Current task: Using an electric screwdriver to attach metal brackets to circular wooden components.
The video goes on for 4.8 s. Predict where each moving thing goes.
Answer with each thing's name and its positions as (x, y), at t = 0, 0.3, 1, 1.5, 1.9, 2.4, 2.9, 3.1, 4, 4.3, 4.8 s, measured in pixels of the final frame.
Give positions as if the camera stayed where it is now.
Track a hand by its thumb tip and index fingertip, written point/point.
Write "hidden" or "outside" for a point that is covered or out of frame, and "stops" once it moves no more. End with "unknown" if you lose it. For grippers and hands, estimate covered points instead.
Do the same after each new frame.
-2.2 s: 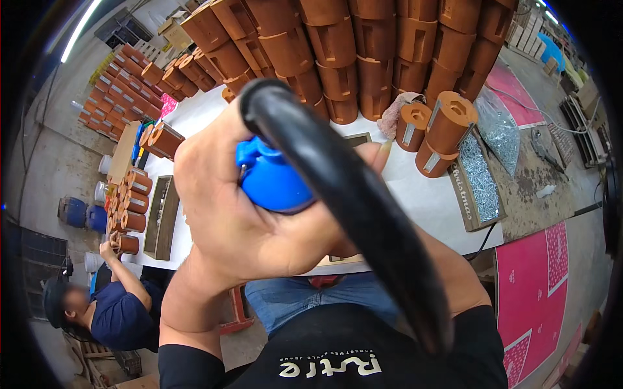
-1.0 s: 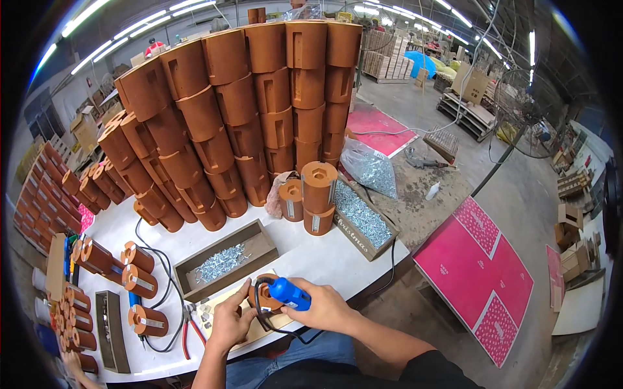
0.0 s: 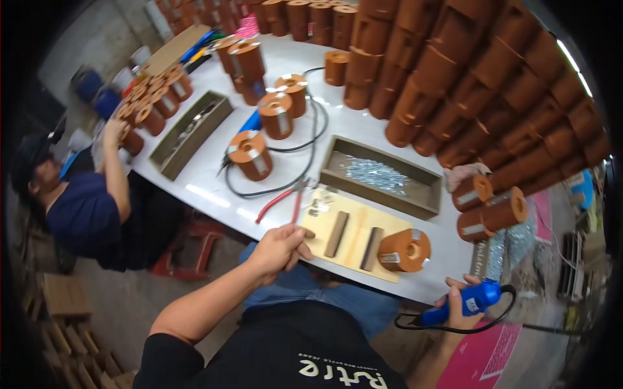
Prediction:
blue electric screwdriver: (461, 304) (456, 297) (443, 296) (437, 297) (408, 299) (403, 298) (478, 322) (481, 319) (490, 319) (494, 314) (494, 302)
small metal bracket: hidden (311, 209) (355, 236) (392, 258) hidden hidden hidden hidden hidden (368, 279) (377, 282)
left hand: (303, 230)/(311, 238) (311, 210)/(301, 199) (350, 217)/(344, 220) (400, 252)/(397, 248) (380, 241)/(379, 238) (400, 252)/(391, 266) (352, 255)/(354, 252) (357, 283)/(359, 286) (359, 280)/(358, 285) (361, 275)/(362, 275) (361, 277)/(359, 286)
right hand: (454, 288)/(469, 277) (444, 284)/(458, 272) (422, 286)/(437, 271) (415, 290)/(430, 275) (391, 303)/(407, 271) (386, 296)/(401, 272) (487, 325)/(502, 298) (494, 327)/(500, 303) (486, 320)/(495, 299) (493, 319)/(498, 297) (501, 306)/(501, 282)

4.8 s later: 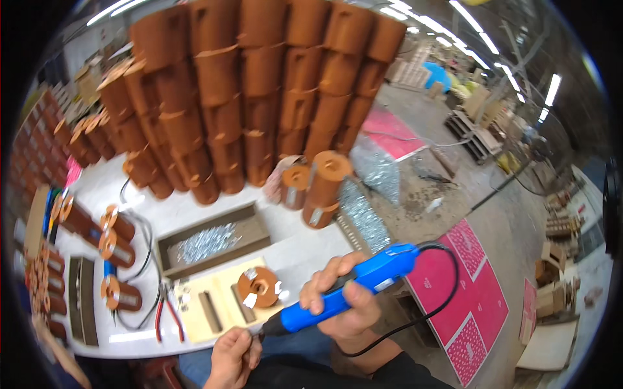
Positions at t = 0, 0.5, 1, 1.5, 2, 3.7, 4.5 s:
blue electric screwdriver: (347, 290) (342, 292) (309, 284) (283, 283) (271, 276) (341, 254) (317, 254)
small metal bracket: (261, 327) (267, 325) (260, 298) (262, 297) (263, 295) (260, 298) (252, 303)
left hand: (247, 332)/(253, 339) (257, 322)/(266, 333) (259, 296)/(258, 309) (260, 296)/(259, 308) (259, 295)/(260, 308) (263, 304)/(257, 291) (256, 306)/(251, 302)
right hand: (357, 288)/(343, 267) (382, 271)/(363, 250) (334, 283)/(325, 235) (281, 281)/(285, 233) (255, 276)/(266, 235) (360, 227)/(344, 204) (347, 213)/(319, 195)

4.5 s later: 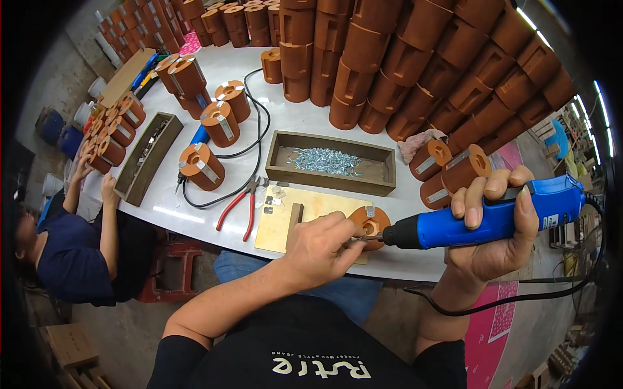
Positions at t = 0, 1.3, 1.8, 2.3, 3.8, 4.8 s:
blue electric screwdriver: (489, 220) (463, 226) (462, 234) (460, 231) (447, 224) (394, 219)
left hand: (358, 243)/(357, 236) (363, 243)/(363, 232) (362, 239)/(361, 232) (363, 238)/(361, 234) (360, 245)/(359, 230) (336, 230)/(352, 193)
right hand: (529, 200)/(516, 174) (446, 210)/(464, 182) (442, 223)/(462, 195) (424, 215)/(440, 189) (383, 224)/(408, 196) (381, 236)/(388, 214)

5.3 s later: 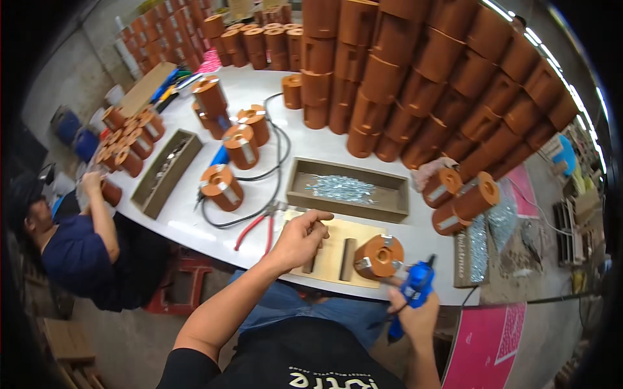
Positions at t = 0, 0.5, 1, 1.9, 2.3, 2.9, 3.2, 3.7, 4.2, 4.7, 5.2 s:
blue electric screwdriver: (416, 289) (442, 305) (440, 300) (420, 286) (405, 288) (385, 315) (404, 311) (421, 291) (459, 304) (482, 333) (469, 318)
small metal bracket: hidden hidden (302, 222) hidden hidden (363, 299) (369, 303) (368, 262) hidden hidden hidden
left hand: (326, 229)/(331, 219) (299, 227)/(292, 217) (301, 230)/(295, 223) (301, 223)/(298, 217) (315, 227)/(309, 225) (357, 295)/(358, 299) (364, 299)/(362, 307) (365, 260)/(359, 267) (344, 242)/(349, 258) (335, 250)/(370, 269) (342, 251)/(386, 273)
right hand: (392, 291)/(405, 276) (428, 295)/(442, 281) (421, 292)/(437, 276) (402, 288)/(412, 277) (388, 294)/(399, 277) (365, 319)/(377, 293) (373, 308)/(389, 292) (395, 288)/(409, 274) (435, 296)/(454, 280) (480, 379)/(505, 354) (504, 344)/(521, 316)

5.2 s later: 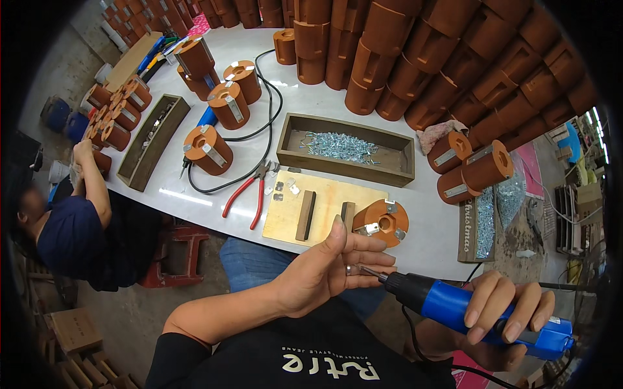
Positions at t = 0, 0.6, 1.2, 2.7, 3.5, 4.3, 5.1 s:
blue electric screwdriver: (479, 313) (483, 303) (484, 292) (484, 277) (498, 256) (497, 249) (494, 258)
small metal bracket: hidden hidden hidden (362, 260) hidden (371, 230) (367, 230)
left hand: (335, 219)/(385, 246) (361, 259)/(383, 247) (358, 275)/(376, 256) (350, 249)/(359, 260) (360, 231)/(373, 252) (370, 227)/(362, 236) (375, 236)/(376, 222)
right hand: (513, 351)/(534, 319) (530, 334)/(543, 298) (538, 306)/(542, 273) (539, 284)/(541, 255) (548, 255)/(547, 223) (523, 255)/(532, 221) (523, 270)/(527, 238)

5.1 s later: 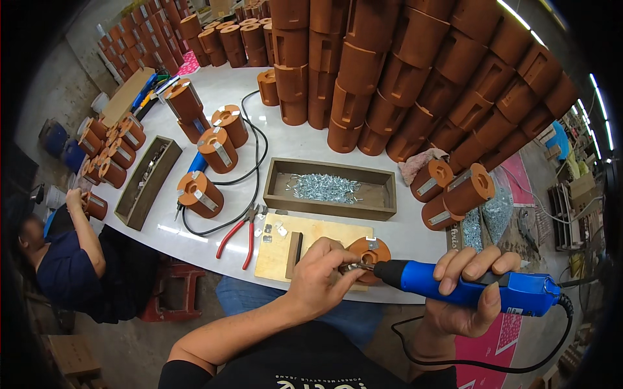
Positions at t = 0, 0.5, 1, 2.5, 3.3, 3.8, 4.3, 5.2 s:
blue electric screwdriver: (467, 286) (480, 279) (472, 282) (456, 279) (470, 276) (466, 282) (457, 283) (450, 277)
left hand: (359, 271)/(358, 259) (354, 271)/(358, 264) (359, 272)/(366, 246) (362, 269)/(370, 238) (358, 272)/(359, 266) (357, 268)/(359, 266) (362, 271)/(363, 261) (362, 268)/(362, 259)
right hand: (496, 294)/(502, 262) (488, 274)/(496, 242) (483, 275)/(490, 247) (482, 276)/(494, 237) (521, 271)/(519, 234) (506, 281)/(507, 239) (477, 283)/(490, 242) (458, 269)/(475, 237)

